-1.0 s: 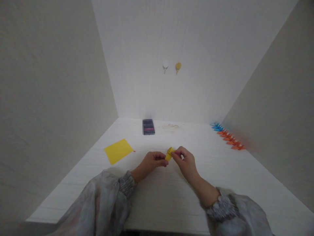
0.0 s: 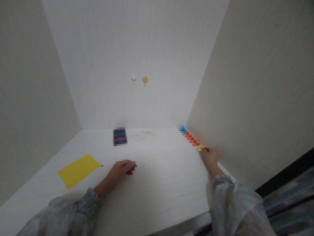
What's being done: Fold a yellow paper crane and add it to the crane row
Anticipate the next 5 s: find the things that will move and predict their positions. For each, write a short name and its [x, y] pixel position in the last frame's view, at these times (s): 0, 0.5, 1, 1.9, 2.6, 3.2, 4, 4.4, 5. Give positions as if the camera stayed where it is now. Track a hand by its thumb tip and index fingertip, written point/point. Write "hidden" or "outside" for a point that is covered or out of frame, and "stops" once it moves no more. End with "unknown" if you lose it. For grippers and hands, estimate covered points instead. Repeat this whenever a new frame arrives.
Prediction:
yellow square paper sheet: [78, 170] [78, 170] [78, 170] [78, 170] [78, 170] [78, 170] [85, 166] [90, 162] [134, 164]
left hand: [135, 162]/[136, 168] [138, 162]/[138, 167] [138, 163]/[138, 168] [137, 163]/[138, 168] [133, 158]/[135, 164] [105, 164]/[95, 159] [97, 164]/[97, 164] [104, 159]/[102, 157] [130, 165]/[129, 157]
right hand: [204, 148]/[204, 149] [201, 146]/[201, 147] [202, 147]/[202, 147] [204, 146]/[204, 146] [148, 142]/[147, 144] [134, 156]/[133, 159] [132, 161]/[131, 164] [130, 162]/[130, 164] [133, 159]/[132, 157]

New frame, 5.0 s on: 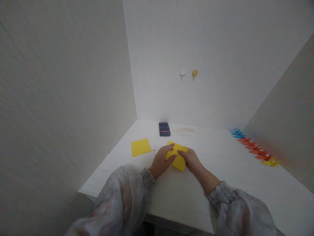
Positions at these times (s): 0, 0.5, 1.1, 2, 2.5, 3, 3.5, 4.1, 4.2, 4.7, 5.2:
yellow square paper sheet: [177, 156] [172, 157] [173, 153] [174, 153] [174, 157] [174, 159] [175, 160] [175, 163] stops
yellow square paper sheet: hidden hidden [154, 146] [141, 147] stops
left hand: [176, 156]/[174, 148] [169, 150]/[166, 147] [149, 141]/[148, 141] [169, 148]/[166, 143] [171, 153]/[172, 151] [165, 157]/[170, 158] [169, 162]/[170, 163] [171, 158]/[168, 158] [171, 158]/[167, 156] [170, 161]/[167, 157] [171, 161]/[169, 159]
right hand: [178, 151]/[176, 149] [177, 152]/[174, 150] [179, 149]/[180, 153] [180, 149]/[181, 153] [179, 155]/[177, 153] [184, 159]/[179, 159] [183, 168]/[180, 167] [180, 160]/[181, 163] stops

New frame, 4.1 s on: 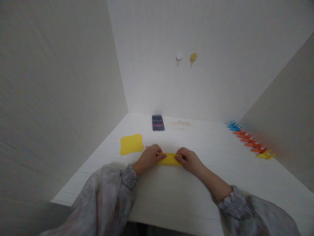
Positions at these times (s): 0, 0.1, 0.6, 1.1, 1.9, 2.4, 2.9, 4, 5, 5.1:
yellow square paper sheet: [170, 159] [169, 159] [169, 159] [169, 160] [174, 155] [174, 152] [173, 155] [174, 157] [175, 161] [177, 166]
left hand: [166, 155]/[162, 155] [166, 155]/[162, 153] [165, 158]/[161, 153] [166, 159]/[163, 155] [170, 152]/[166, 148] [172, 155]/[169, 150] [171, 151]/[165, 139] [169, 149]/[166, 141] [171, 151]/[168, 144] [173, 154]/[171, 147]

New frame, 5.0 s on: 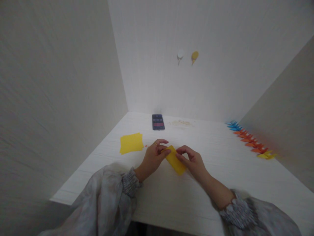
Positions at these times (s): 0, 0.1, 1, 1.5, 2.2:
yellow square paper sheet: [176, 161] [177, 166] [179, 165] [179, 165] [182, 167]
left hand: [172, 151]/[169, 144] [173, 154]/[171, 147] [174, 153]/[170, 146] [173, 153]/[171, 150] [174, 153]/[172, 156]
right hand: [177, 154]/[177, 154] [177, 154]/[176, 154] [182, 149]/[181, 151] stops

